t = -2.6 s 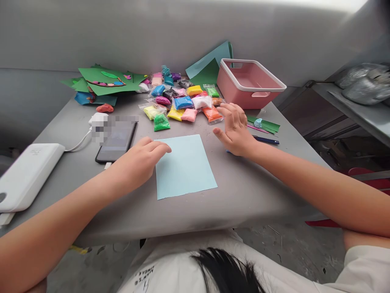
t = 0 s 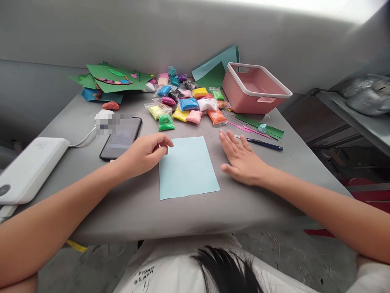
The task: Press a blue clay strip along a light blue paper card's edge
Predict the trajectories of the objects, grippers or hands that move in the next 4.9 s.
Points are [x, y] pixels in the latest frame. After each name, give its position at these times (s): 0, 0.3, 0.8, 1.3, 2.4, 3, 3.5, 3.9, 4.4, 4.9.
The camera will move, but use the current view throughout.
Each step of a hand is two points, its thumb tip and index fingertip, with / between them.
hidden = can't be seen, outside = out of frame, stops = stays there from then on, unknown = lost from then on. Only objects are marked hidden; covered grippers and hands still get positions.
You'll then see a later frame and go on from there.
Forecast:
light blue paper card: [187, 166] [187, 166] [187, 166] [186, 164] [181, 143] [172, 156] [182, 162] stops
blue clay strip: hidden hidden hidden [240, 184] [250, 186] [246, 184] [242, 174] [237, 174] [235, 171] [238, 176]
left hand: [165, 148]/[170, 149] [165, 148]/[170, 148] [168, 146]/[169, 142] [185, 156]/[174, 142] [164, 133]/[162, 135] [185, 185]/[183, 166] [185, 175]/[180, 152] [184, 159]/[183, 146] stops
right hand: [215, 169]/[219, 133] [219, 162]/[222, 129] [215, 151]/[219, 122] [228, 205]/[223, 164] [250, 190]/[240, 184] [248, 186]/[244, 187] [246, 170]/[238, 169] [216, 147]/[221, 130] [210, 153]/[217, 121] [221, 157]/[225, 133]

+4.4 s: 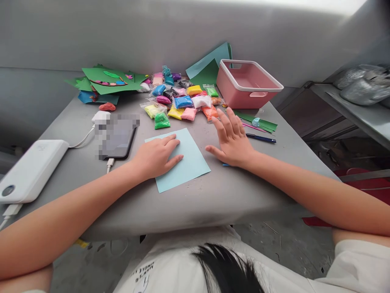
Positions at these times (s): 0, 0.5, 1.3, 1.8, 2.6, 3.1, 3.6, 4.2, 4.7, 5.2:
blue clay strip: [229, 165] [231, 170] [236, 178] [224, 148] [226, 158] [237, 161] [236, 161] [235, 160] [234, 162] [233, 173]
left hand: [181, 156]/[178, 145] [181, 155]/[178, 145] [181, 155]/[178, 144] [180, 155]/[177, 145] [197, 180]/[205, 169] [198, 187]/[198, 178] [196, 184]/[200, 176] [197, 184]/[200, 173] stops
right hand: [205, 149]/[210, 118] [216, 153]/[219, 129] [232, 197]/[227, 150] [214, 136]/[219, 112] [218, 158]/[220, 127] [249, 145]/[245, 120] [247, 146]/[243, 122] [226, 134]/[233, 115] [224, 143]/[234, 117] [226, 159]/[234, 128]

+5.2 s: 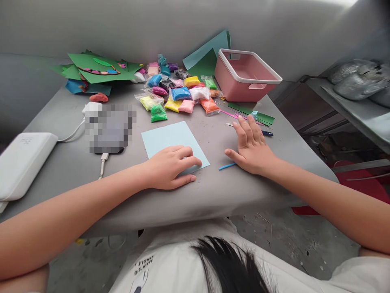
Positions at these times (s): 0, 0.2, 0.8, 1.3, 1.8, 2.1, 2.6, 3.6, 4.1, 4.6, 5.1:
blue clay strip: [230, 165] [231, 149] [231, 168] [224, 151] [227, 158] [228, 150] [229, 150] [232, 150] [227, 168] [224, 161] [225, 154]
left hand: [194, 177]/[198, 166] [195, 176]/[198, 166] [195, 176]/[199, 166] [195, 176]/[198, 166] [195, 177]/[198, 166] [195, 177]/[198, 166] [194, 177]/[198, 167] [190, 163]/[195, 165] [190, 164]/[192, 163] [186, 157]/[187, 162] [185, 158]/[188, 163]
right hand: [224, 151]/[232, 120] [216, 126]/[225, 96] [228, 157]/[230, 129] [215, 130]/[223, 110] [221, 141]/[226, 118] [202, 121]/[213, 100] [200, 141]/[209, 111] [215, 105]/[229, 83] [222, 153]/[229, 128] [218, 140]/[226, 120] [214, 124]/[223, 109]

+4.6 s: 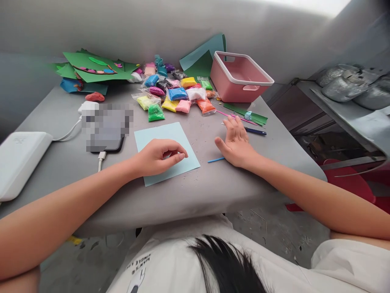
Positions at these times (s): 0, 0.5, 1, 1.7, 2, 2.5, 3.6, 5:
blue clay strip: [221, 160] [221, 153] [234, 150] [234, 150] [234, 151] [237, 153] [235, 149] [234, 153]
right hand: [215, 139]/[222, 120] [210, 124]/[219, 110] [240, 107]/[235, 101] [243, 134]/[237, 135] [255, 153]/[248, 150] [260, 148]/[258, 147] [237, 114]/[249, 97] [211, 145]/[216, 124]

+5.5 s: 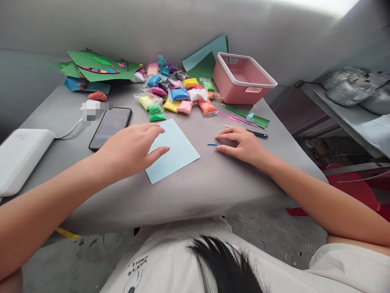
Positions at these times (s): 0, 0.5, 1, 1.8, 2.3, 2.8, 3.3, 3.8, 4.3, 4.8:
light blue paper card: [165, 149] [175, 148] [179, 145] stops
blue clay strip: [218, 145] [220, 141] [191, 164] [176, 174] [182, 170] [197, 161] [185, 171] [182, 172] [181, 174] [188, 168]
left hand: [166, 147]/[162, 133] [178, 160]/[168, 140] [172, 152]/[171, 150] [171, 170]/[167, 167] [173, 174]/[167, 167] [173, 180]/[167, 167] [174, 173]/[167, 167] stops
right hand: [217, 145]/[215, 140] [220, 143]/[220, 144] [184, 168]/[179, 171] [181, 173]/[174, 177] [187, 171]/[176, 168] [205, 164]/[201, 157] [188, 168]/[186, 169] [184, 169]/[185, 172] [182, 173]/[179, 174] [194, 165]/[189, 166]

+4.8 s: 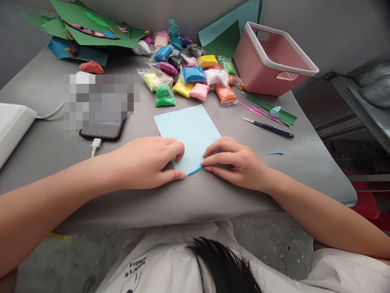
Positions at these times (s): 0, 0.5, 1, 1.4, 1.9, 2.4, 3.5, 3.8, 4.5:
blue clay strip: [199, 168] [210, 162] [208, 163] [208, 165] [208, 166] [209, 165] [207, 166] [208, 165] [216, 161]
left hand: [185, 173]/[175, 164] [189, 164]/[181, 162] [198, 182]/[200, 164] [198, 182]/[201, 166] [198, 181]/[203, 166] [198, 181]/[205, 166] [198, 181]/[202, 163] [198, 182]/[202, 164] [209, 171]/[207, 161]
right hand: [209, 166]/[202, 167] [231, 165]/[226, 159] [236, 160]/[231, 163] [238, 154]/[231, 158] [235, 155]/[227, 159] [235, 160]/[226, 156] [238, 167]/[229, 156] [243, 161]/[234, 152] [266, 130]/[267, 128]

